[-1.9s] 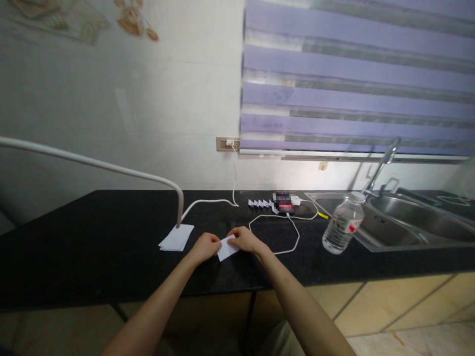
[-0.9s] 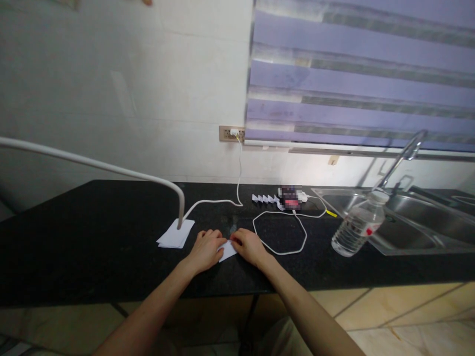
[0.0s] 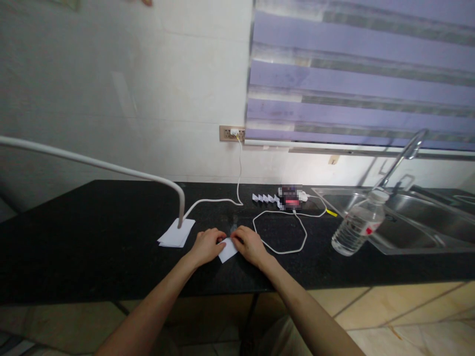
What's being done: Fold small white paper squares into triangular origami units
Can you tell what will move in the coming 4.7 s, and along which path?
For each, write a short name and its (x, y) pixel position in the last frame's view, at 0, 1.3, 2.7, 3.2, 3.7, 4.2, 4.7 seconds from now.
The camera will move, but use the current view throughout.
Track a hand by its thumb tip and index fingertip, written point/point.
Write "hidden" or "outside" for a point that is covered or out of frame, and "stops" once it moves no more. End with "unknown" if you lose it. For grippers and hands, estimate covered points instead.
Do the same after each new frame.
folded white paper: (228, 250) (227, 247) (229, 246) (227, 244) (227, 239) stops
left hand: (223, 243)/(226, 240) (225, 239)/(226, 245) (227, 237)/(230, 243) (226, 236)/(231, 238) (227, 229)/(230, 234) stops
right hand: (234, 238)/(231, 240) (235, 237)/(228, 238) (237, 236)/(230, 236) (236, 235)/(229, 236) (240, 231)/(231, 224) (235, 227)/(232, 233) (237, 226)/(233, 231)

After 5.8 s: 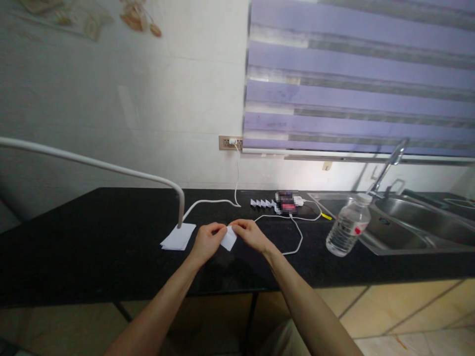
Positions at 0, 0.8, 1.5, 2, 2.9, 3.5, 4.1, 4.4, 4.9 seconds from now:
folded white paper: (229, 238) (229, 241) (232, 236) (227, 228) (225, 224) stops
left hand: (226, 228)/(229, 231) (226, 235)/(228, 239) (228, 232)/(230, 236) (224, 229)/(225, 235) (224, 229)/(226, 234) (226, 231)/(229, 238) stops
right hand: (233, 226)/(228, 229) (235, 229)/(233, 233) (233, 229)/(233, 232) (242, 226)/(237, 223) (229, 234)/(226, 234) (231, 229)/(229, 231) (232, 227)/(230, 229) (236, 223)/(233, 225) (235, 225)/(234, 229)

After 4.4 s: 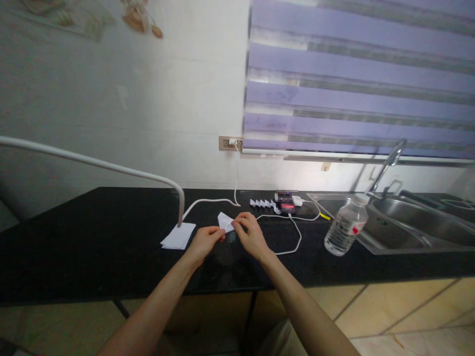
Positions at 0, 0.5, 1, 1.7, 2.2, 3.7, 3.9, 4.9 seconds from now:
folded white paper: (226, 222) (227, 223) (229, 221) (229, 223) (229, 225) (229, 227) (227, 231) (230, 244)
left hand: (225, 230)/(225, 240) (228, 229)/(227, 240) (230, 228)/(229, 236) (229, 230)/(230, 238) (229, 231)/(228, 242) (224, 224)/(227, 229) (219, 221)/(222, 232) (227, 261)/(232, 254)
right hand: (236, 223)/(232, 225) (235, 225)/(234, 228) (231, 226)/(229, 226) (232, 227)/(232, 236) (233, 227)/(232, 235) (230, 229)/(232, 237) (227, 231)/(231, 240) (243, 243)/(237, 239)

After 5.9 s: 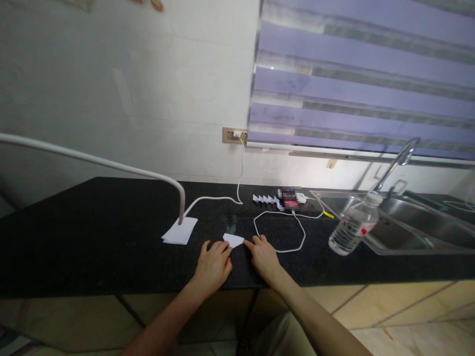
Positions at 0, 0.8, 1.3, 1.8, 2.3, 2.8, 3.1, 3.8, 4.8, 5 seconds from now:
folded white paper: (233, 240) (232, 240) (229, 240) (230, 238) (231, 237) (227, 225) (227, 226) (230, 227) (228, 233) (228, 232)
left hand: (229, 257)/(236, 250) (228, 258)/(235, 249) (228, 258)/(234, 249) (228, 258)/(234, 249) (226, 254)/(232, 245) (224, 230)/(224, 224) (225, 233)/(227, 234) (226, 232)/(228, 236) (222, 229)/(225, 232) (221, 230)/(224, 232)
right hand: (255, 246)/(245, 241) (243, 238)/(240, 237) (238, 238)/(239, 237) (238, 241)/(235, 237) (238, 239)/(236, 236) (235, 228)/(231, 226) (232, 230)/(231, 226) (231, 231)/(230, 225) (229, 233)/(226, 236) (228, 233)/(225, 237)

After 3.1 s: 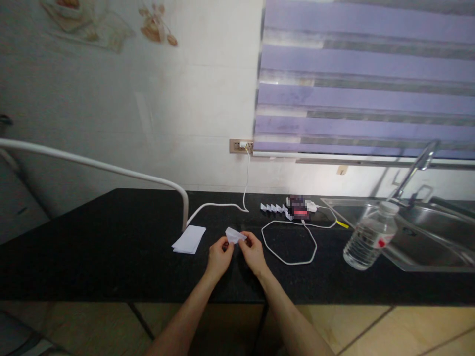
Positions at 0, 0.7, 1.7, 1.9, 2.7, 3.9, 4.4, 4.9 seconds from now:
left hand: (233, 243)/(235, 244) (234, 242)/(236, 246) (229, 239)/(232, 242) (229, 240)/(232, 242) (231, 239)/(233, 246) (233, 244)/(236, 249) (234, 246)/(236, 250) (233, 244)/(233, 254)
right hand: (240, 240)/(239, 236) (239, 241)/(238, 235) (236, 243)/(234, 246) (236, 243)/(233, 247) (238, 241)/(235, 242) (238, 235)/(238, 240) (237, 233)/(238, 240) (233, 239)/(234, 241)

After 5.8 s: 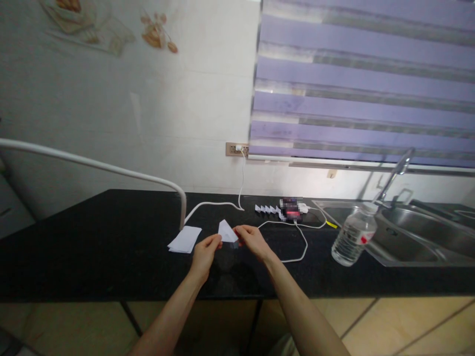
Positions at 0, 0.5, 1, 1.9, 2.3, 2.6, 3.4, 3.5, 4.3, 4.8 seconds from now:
left hand: (221, 236)/(223, 236) (226, 240)/(227, 242) (228, 239)/(230, 243) (229, 238)/(231, 241) (230, 238)/(232, 239) (230, 236)/(232, 236) (229, 240)/(232, 241) (229, 243)/(232, 244) (229, 247)/(231, 249) (231, 248)/(233, 252)
right hand: (237, 227)/(232, 234) (239, 231)/(232, 224) (236, 235)/(230, 223) (239, 239)/(230, 225) (240, 241)/(230, 226) (241, 242)/(229, 227) (239, 229)/(234, 238) (236, 231)/(236, 243) (237, 234)/(236, 244) (238, 236)/(235, 238)

